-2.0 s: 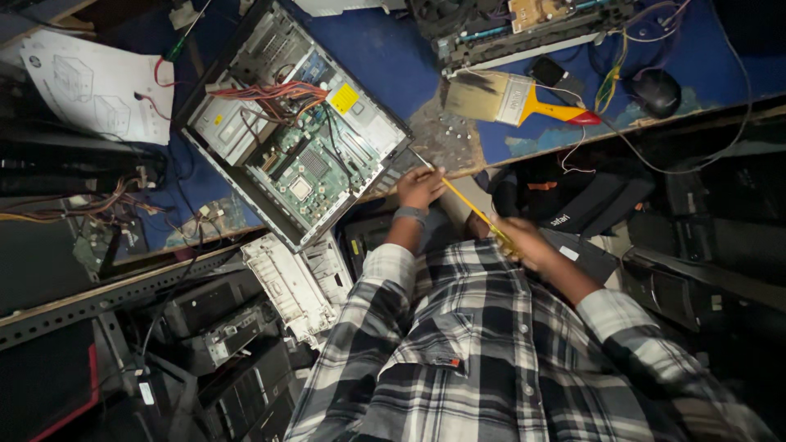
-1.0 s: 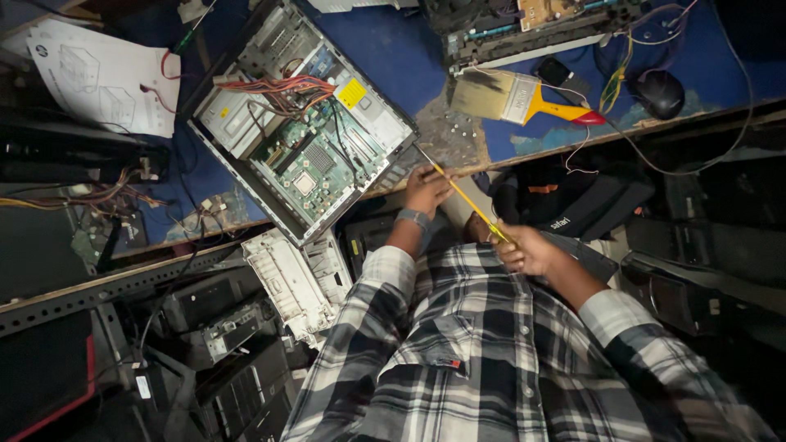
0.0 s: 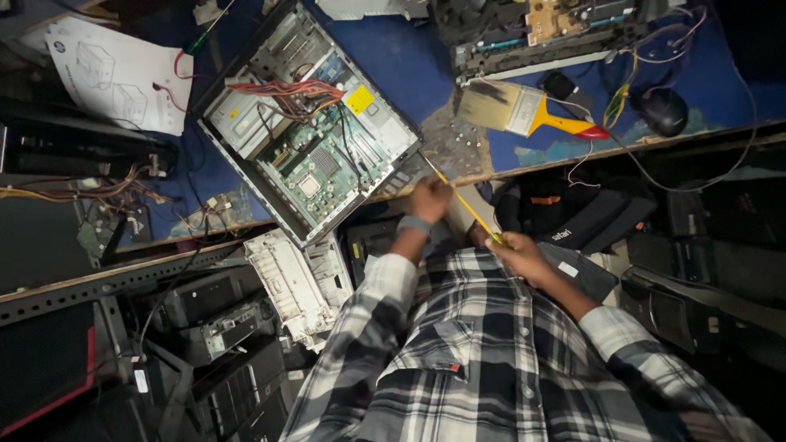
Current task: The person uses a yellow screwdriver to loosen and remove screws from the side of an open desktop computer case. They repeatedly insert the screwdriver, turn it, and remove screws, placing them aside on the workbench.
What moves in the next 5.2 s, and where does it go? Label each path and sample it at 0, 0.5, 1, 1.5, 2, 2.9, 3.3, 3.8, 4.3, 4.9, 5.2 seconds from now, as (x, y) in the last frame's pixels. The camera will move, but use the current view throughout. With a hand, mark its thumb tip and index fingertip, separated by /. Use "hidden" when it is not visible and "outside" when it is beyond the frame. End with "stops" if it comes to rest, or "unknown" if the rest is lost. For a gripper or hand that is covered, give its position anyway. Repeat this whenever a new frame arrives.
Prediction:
long yellow screwdriver: (473, 212) (471, 205) (472, 201) (532, 193) (503, 158) (398, 134) (407, 109) (404, 62) (320, 117) (159, 330) (237, 275)
open desktop computer case: (307, 125) (307, 125) (307, 125) (311, 121) (323, 122) (329, 131) (326, 134) (338, 133) (340, 132) (343, 133) (279, 138)
left hand: (460, 178)/(451, 169) (408, 171)/(404, 132) (408, 177)/(403, 133) (311, 216)/(286, 210) (308, 213)/(301, 219) (309, 240)/(300, 203) (328, 243)/(316, 218) (392, 224)/(372, 213) (407, 214)/(395, 204) (411, 215)/(393, 206) (325, 252)/(315, 260)
right hand: (485, 237)/(491, 250) (492, 237)/(498, 237) (490, 225)/(494, 236) (542, 235)/(533, 230) (494, 205)/(512, 218) (400, 168)/(414, 180) (413, 153)/(422, 159) (415, 93)/(429, 99) (360, 139)/(363, 132) (293, 243)/(278, 202) (312, 259)/(306, 229)

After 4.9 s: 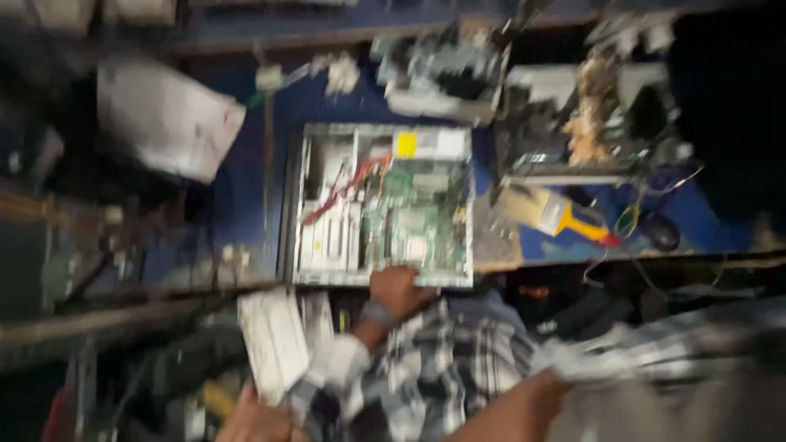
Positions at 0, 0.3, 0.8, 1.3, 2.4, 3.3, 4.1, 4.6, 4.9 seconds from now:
long yellow screwdriver: (219, 400) (310, 340) (414, 293) (518, 307) (542, 270) (560, 261) (530, 242) (486, 267) (472, 268)
left hand: (436, 293)/(417, 281) (408, 324)/(393, 331) (435, 294)/(422, 286) (449, 285)/(434, 277) (458, 253)/(456, 247) (502, 222)/(499, 225) (447, 231)/(443, 224) (376, 248)/(379, 242) (381, 244)/(384, 238)
right hand: (374, 310)/(372, 266) (392, 329)/(393, 297) (473, 309)/(474, 297) (506, 350)/(507, 351) (541, 307)/(537, 311) (576, 300)/(572, 302) (559, 281)/(553, 273) (530, 290)/(516, 269) (523, 290)/(507, 270)

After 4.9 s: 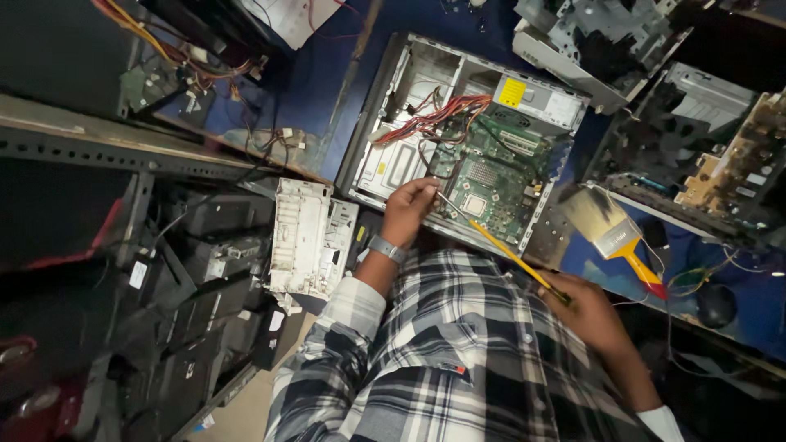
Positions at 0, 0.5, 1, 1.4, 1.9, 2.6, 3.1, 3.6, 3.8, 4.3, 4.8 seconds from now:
long yellow screwdriver: (507, 252) (499, 263) (504, 265) (522, 265) (546, 273) (550, 270) (544, 267) stops
small metal screw: (436, 190) (436, 191) (453, 188) (471, 190) hidden hidden hidden hidden hidden hidden hidden
left hand: (432, 189)/(438, 183) (432, 191)/(442, 190) (448, 189)/(456, 189) (463, 190)/(472, 193) (498, 223)/(510, 231) (437, 217)/(442, 215) (445, 208)/(443, 212) stops
right hand: (544, 295)/(540, 270) (530, 312)/(530, 293) (527, 319)/(538, 298) (548, 319)/(564, 302) (579, 324)/(587, 300) (585, 316)/(582, 287) (573, 305)/(573, 279) (575, 298)/(575, 281) (572, 298)/(574, 280) (571, 285)/(576, 279) (573, 288)/(576, 281)

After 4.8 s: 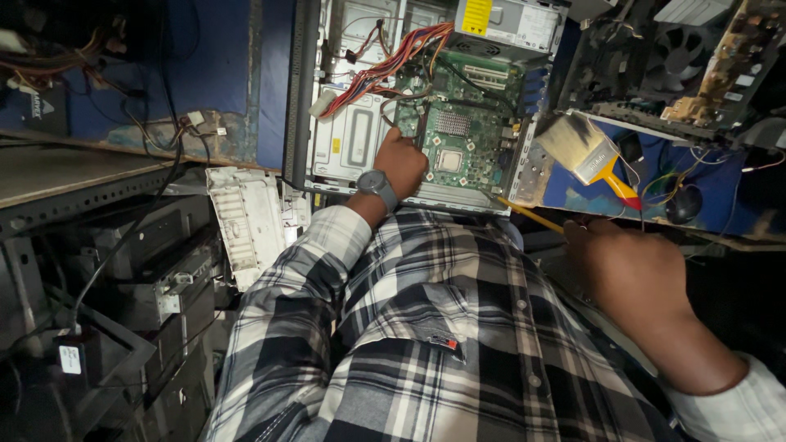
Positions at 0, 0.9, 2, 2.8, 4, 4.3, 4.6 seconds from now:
long yellow screwdriver: (543, 220) (540, 217) (525, 214) (525, 211) (548, 211) (548, 213) (553, 215)
left hand: (415, 167)/(413, 171) (423, 164)/(421, 167) (442, 167)/(439, 162) (488, 202)/(500, 179) (531, 219)/(556, 193) (532, 213)/(553, 193) (528, 224)/(558, 205)
right hand: (579, 242)/(578, 232) (573, 231)/(577, 224) (546, 229)/(570, 233) (541, 195)/(560, 170) (558, 239)/(577, 215) (542, 226)/(581, 210) (538, 215)/(568, 215)

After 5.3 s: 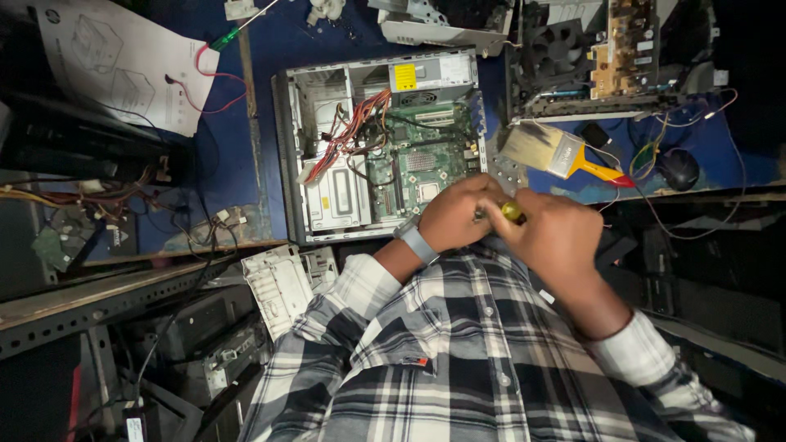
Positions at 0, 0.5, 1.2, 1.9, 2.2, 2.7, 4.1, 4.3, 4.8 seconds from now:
long yellow screwdriver: (505, 211) (491, 202) (496, 208) (561, 230) (587, 225) (577, 224) (529, 197) (528, 201) (529, 215)
small metal screw: hidden hidden hidden hidden hidden hidden (444, 165) (445, 168) (438, 196)
left hand: (496, 219)/(511, 199) (498, 212)/(503, 186) (480, 218)/(483, 205) (502, 187)/(509, 171) (492, 160)/(491, 161) (493, 157)/(489, 160) (441, 171)/(441, 161) (444, 173)/(443, 163) (437, 199)/(437, 190)
right hand: (487, 208)/(518, 204) (510, 214)/(497, 185) (493, 218)/(501, 196) (589, 265)/(593, 267) (613, 270)/(617, 277) (604, 267)/(608, 276) (582, 227)/(582, 224) (582, 229)/(581, 230) (594, 227)/(588, 236)

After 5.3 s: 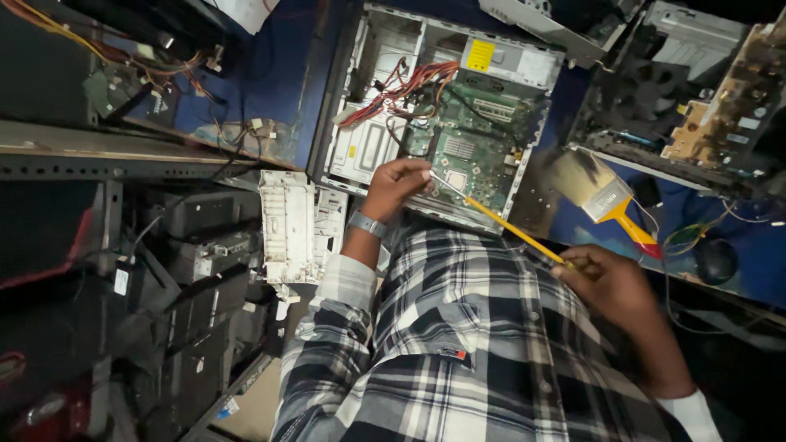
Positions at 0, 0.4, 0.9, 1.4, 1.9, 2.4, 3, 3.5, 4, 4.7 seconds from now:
long yellow screwdriver: (512, 230) (492, 214) (499, 230) (516, 244) (501, 248) (490, 242) (491, 234) (491, 234) (463, 216) (457, 197)
small metal screw: (430, 173) (421, 149) (425, 162) (448, 173) (436, 188) (429, 193) hidden hidden hidden hidden
left hand: (424, 174)/(429, 166) (411, 150)/(420, 145) (424, 173)/(435, 165) (421, 182)/(425, 182) (424, 187)/(422, 191) (426, 185)/(423, 190) (424, 180)/(427, 188) (425, 180)/(426, 190) (425, 186)/(430, 189) (453, 206)/(455, 191)
right hand: (556, 273)/(562, 256) (532, 267)/(545, 239) (536, 274)/(548, 255) (548, 295)/(561, 272) (532, 292)/(543, 272) (521, 275)/(531, 260) (524, 268)/(532, 249) (522, 268)/(531, 248) (488, 246)/(489, 227) (431, 184)/(430, 167)

